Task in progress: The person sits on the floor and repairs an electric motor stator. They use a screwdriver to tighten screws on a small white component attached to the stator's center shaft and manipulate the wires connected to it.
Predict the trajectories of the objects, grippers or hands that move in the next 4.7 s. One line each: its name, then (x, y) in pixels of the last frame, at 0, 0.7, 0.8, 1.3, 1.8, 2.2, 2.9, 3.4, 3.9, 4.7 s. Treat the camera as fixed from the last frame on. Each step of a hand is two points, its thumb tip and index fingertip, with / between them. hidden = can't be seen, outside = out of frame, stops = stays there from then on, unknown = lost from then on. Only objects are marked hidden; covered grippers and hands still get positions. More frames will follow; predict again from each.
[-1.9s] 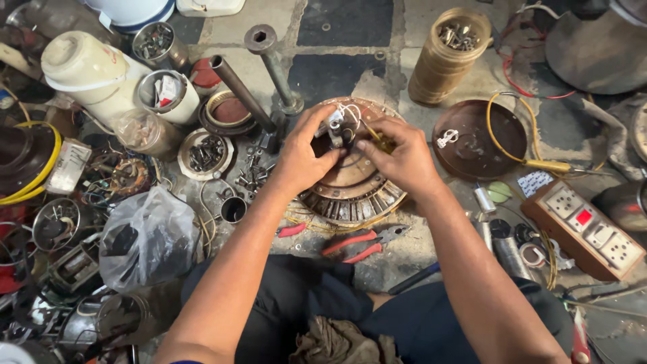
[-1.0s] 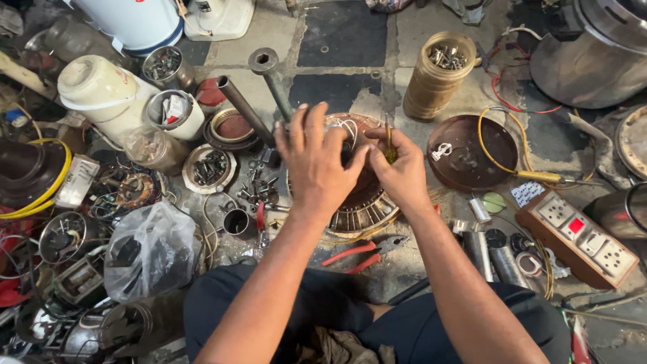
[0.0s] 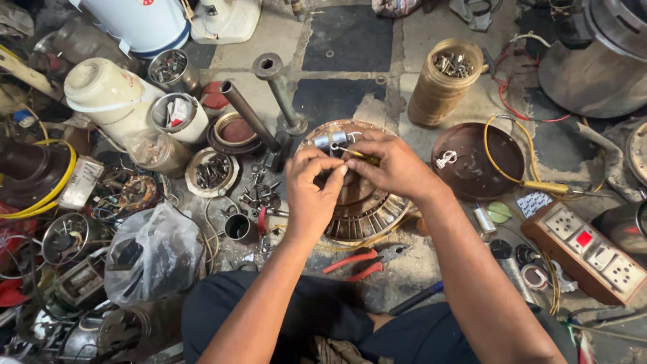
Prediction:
yellow-handled screwdriver: (362, 156) (370, 157) (368, 155) (360, 157) (360, 155) (374, 148) (370, 197) (365, 198) (361, 195) (360, 195)
small white capacitor with wires: (331, 140) (333, 139) (336, 140) (336, 138) (340, 137) (344, 134) (345, 143) hidden hidden hidden
left hand: (344, 169)/(338, 165) (332, 176)/(316, 137) (333, 173)/(320, 126) (334, 170)/(324, 126) (336, 171)/(326, 128) (328, 164)/(352, 129) (351, 171)/(352, 145) (354, 168)/(350, 145) stops
right hand: (350, 165)/(346, 154) (352, 164)/(355, 153) (352, 163)/(355, 153) (350, 162)/(351, 152) (349, 163)/(351, 152) (347, 160)/(371, 110) (367, 202)/(368, 184) (358, 197)/(360, 178) (355, 198)/(360, 180) (352, 199)/(359, 181)

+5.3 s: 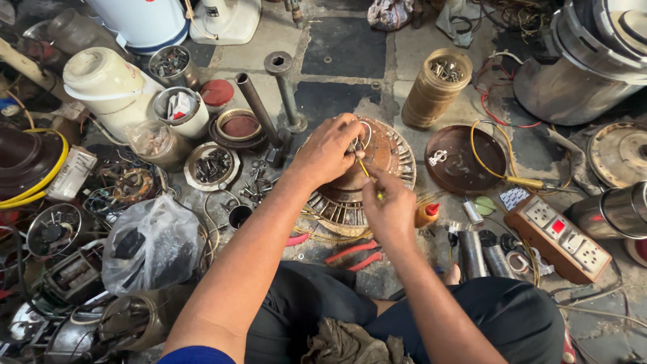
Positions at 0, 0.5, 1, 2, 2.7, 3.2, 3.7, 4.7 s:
yellow-handled screwdriver: (371, 182) (370, 170) (369, 170) (375, 183) (410, 153) (393, 140) (386, 138) (391, 148)
left hand: (361, 154)/(359, 135) (353, 156)/(361, 135) (352, 156)/(359, 135) (356, 154)/(363, 137) (341, 170)/(327, 136) (359, 167)/(356, 158) (356, 170)/(352, 163) (348, 164)/(340, 124)
right hand: (368, 182)/(369, 166) (367, 167)/(375, 167) (369, 167)/(373, 170) (378, 164)/(377, 170) (395, 158)/(391, 155) (368, 153)/(373, 130) (361, 153)/(365, 133) (392, 160)/(384, 153)

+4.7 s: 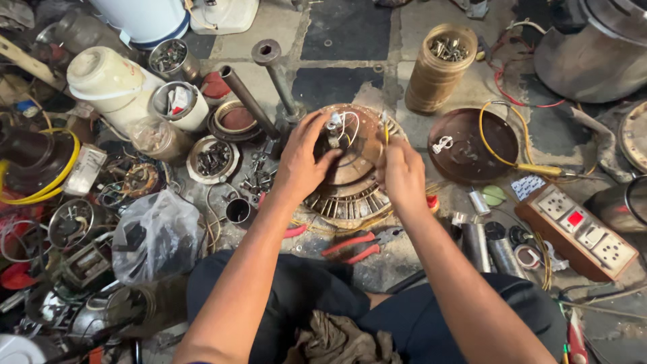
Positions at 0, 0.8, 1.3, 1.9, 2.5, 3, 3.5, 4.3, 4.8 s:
yellow-handled screwdriver: (386, 135) (377, 135) (367, 130) (365, 131) (366, 134) (367, 136) stops
left hand: (339, 154)/(328, 113) (342, 152)/(337, 110) (337, 155)/(337, 113) (331, 153)/(333, 111) (327, 154)/(329, 112) (329, 155)/(329, 113) (330, 152)/(331, 111) (330, 151)/(332, 111) (325, 147)/(341, 112)
right hand: (387, 148)/(379, 141) (356, 144)/(358, 143) (348, 143)/(347, 134) (344, 140)/(347, 138) (338, 140)/(351, 134) (338, 138)/(350, 133) (338, 138)/(349, 131) (344, 137)/(355, 130) (347, 137)/(360, 130)

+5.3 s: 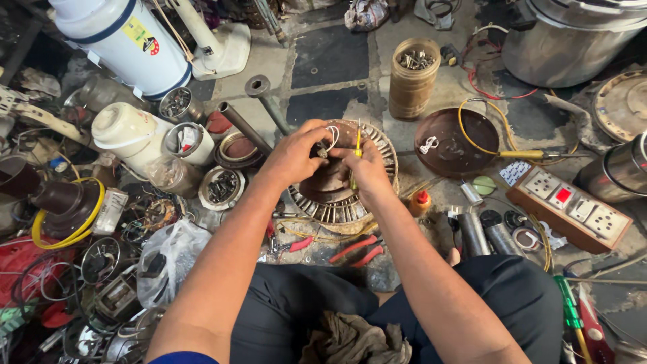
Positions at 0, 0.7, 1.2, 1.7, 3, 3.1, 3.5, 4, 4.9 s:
yellow-handled screwdriver: (357, 151) (344, 184) (345, 183) (346, 185) (343, 177) (341, 178) (334, 180) (337, 178) (340, 172)
left hand: (322, 163)/(329, 139) (330, 163)/(325, 139) (331, 159)/(327, 139) (329, 161)/(327, 139) (326, 163)/(327, 134) (325, 161)/(325, 130) stops
right hand: (347, 157)/(350, 141) (338, 187)/(339, 167) (340, 187)/(341, 165) (341, 190)/(341, 167) (340, 177)/(343, 170) (339, 179)/(342, 171) (335, 185)/(337, 176) (339, 180)/(338, 171) (345, 172)/(345, 167)

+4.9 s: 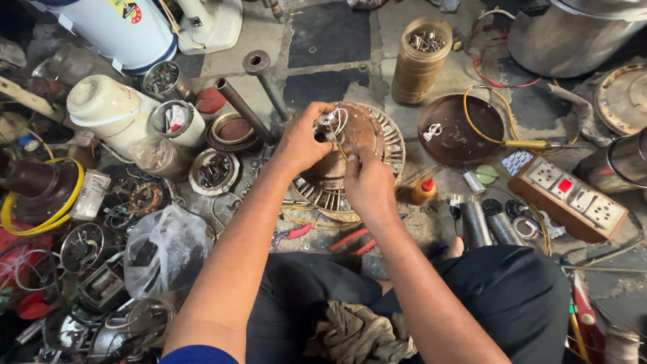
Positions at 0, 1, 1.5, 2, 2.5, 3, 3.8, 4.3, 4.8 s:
yellow-handled screwdriver: (346, 157) (356, 162) (351, 158) (377, 130) (364, 128) stops
left hand: (337, 144)/(329, 107) (340, 145)/(332, 108) (337, 144)/(333, 107) (336, 148)/(333, 107) (328, 153)/(334, 107) (326, 153)/(334, 109) (329, 151)/(334, 107) (335, 157)/(326, 149) (331, 154)/(326, 153)
right hand: (351, 157)/(351, 151) (352, 164)/(358, 159) (355, 159)/(357, 157) (354, 139)/(361, 126) (339, 136)/(349, 118) (338, 137)/(347, 122) (339, 137)/(349, 125) (339, 142)/(350, 128) (336, 143)/(349, 127)

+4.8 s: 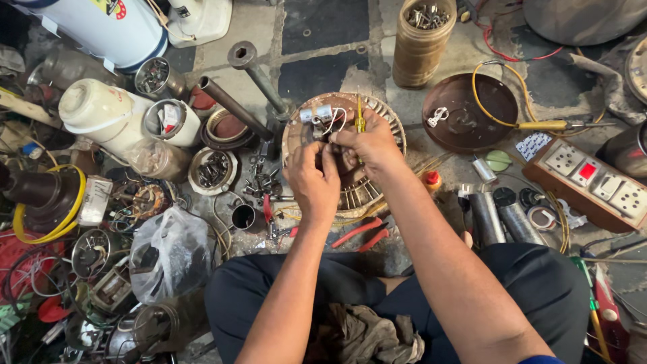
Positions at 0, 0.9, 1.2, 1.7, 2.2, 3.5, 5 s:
yellow-handled screwdriver: (360, 121) (354, 124) (358, 121) (358, 124) (355, 124) (361, 121) (343, 151)
left hand: (328, 149)/(323, 147) (329, 154)/(325, 148) (324, 158)/(318, 145) (309, 144)/(306, 102) (308, 143)/(306, 103) (309, 141)/(336, 123) (326, 143)/(334, 121)
right hand: (333, 136)/(346, 118) (332, 141)/(334, 126) (333, 137)/(341, 120) (329, 132)/(341, 116) (326, 130)/(336, 117) (338, 128)/(346, 116) (347, 159)/(347, 143)

